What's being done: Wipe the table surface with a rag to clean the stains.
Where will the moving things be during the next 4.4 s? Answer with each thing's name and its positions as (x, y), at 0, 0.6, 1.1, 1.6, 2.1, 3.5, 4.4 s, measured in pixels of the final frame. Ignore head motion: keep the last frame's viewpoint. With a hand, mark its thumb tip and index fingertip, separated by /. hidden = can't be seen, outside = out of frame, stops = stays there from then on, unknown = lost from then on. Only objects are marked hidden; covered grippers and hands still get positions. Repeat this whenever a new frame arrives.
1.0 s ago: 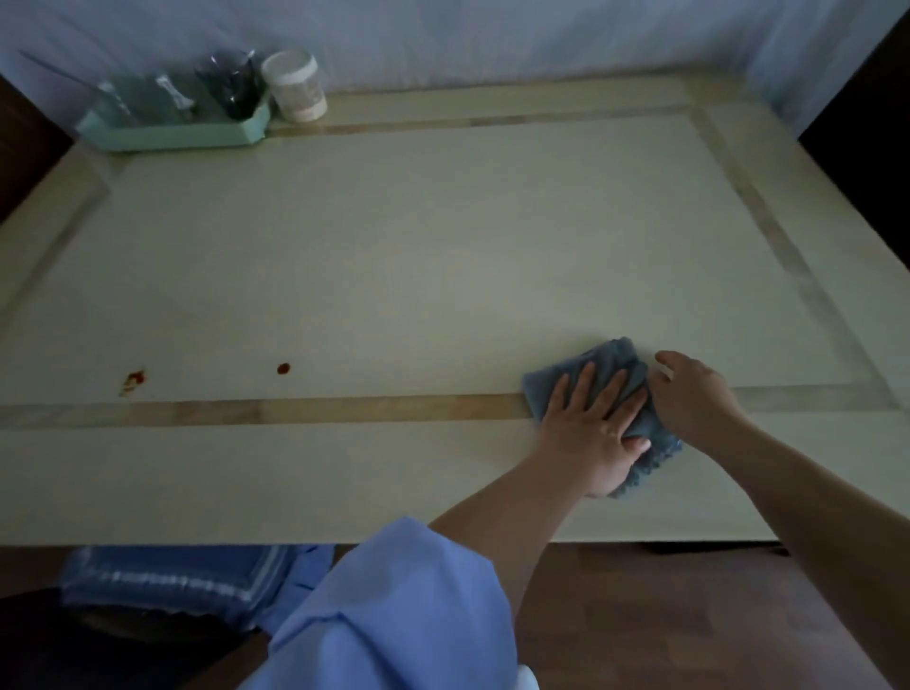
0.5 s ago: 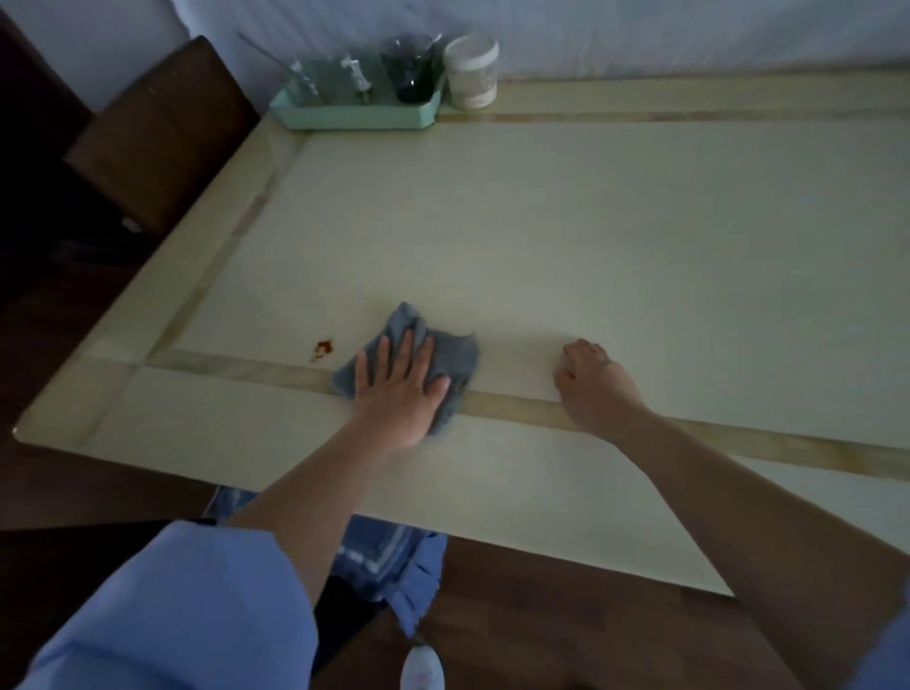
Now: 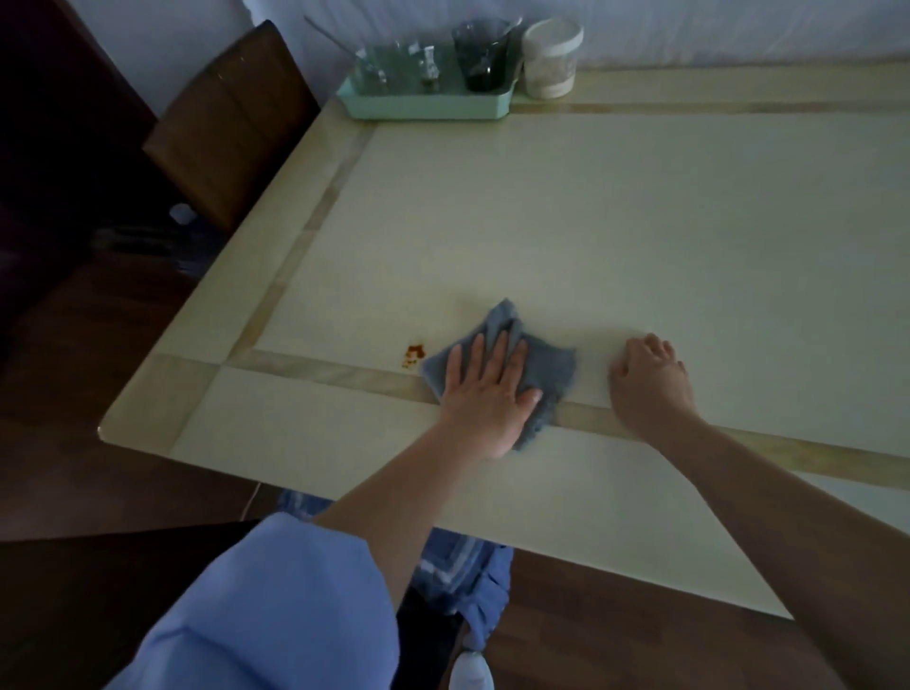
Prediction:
blue-gray cleaning rag: (502, 371) (487, 373) (254, 377) (224, 364) (254, 425) (791, 507) outside
left hand: (534, 384)/(519, 334) (521, 387)/(500, 337) (288, 372)/(262, 343) (250, 362)/(232, 330) (293, 420)/(264, 382) (862, 535)/(812, 454) outside
right hand: (618, 364)/(628, 360) (559, 368)/(566, 352) (437, 369)/(444, 348) (359, 369)/(373, 334) (385, 393)/(379, 358) outside outside

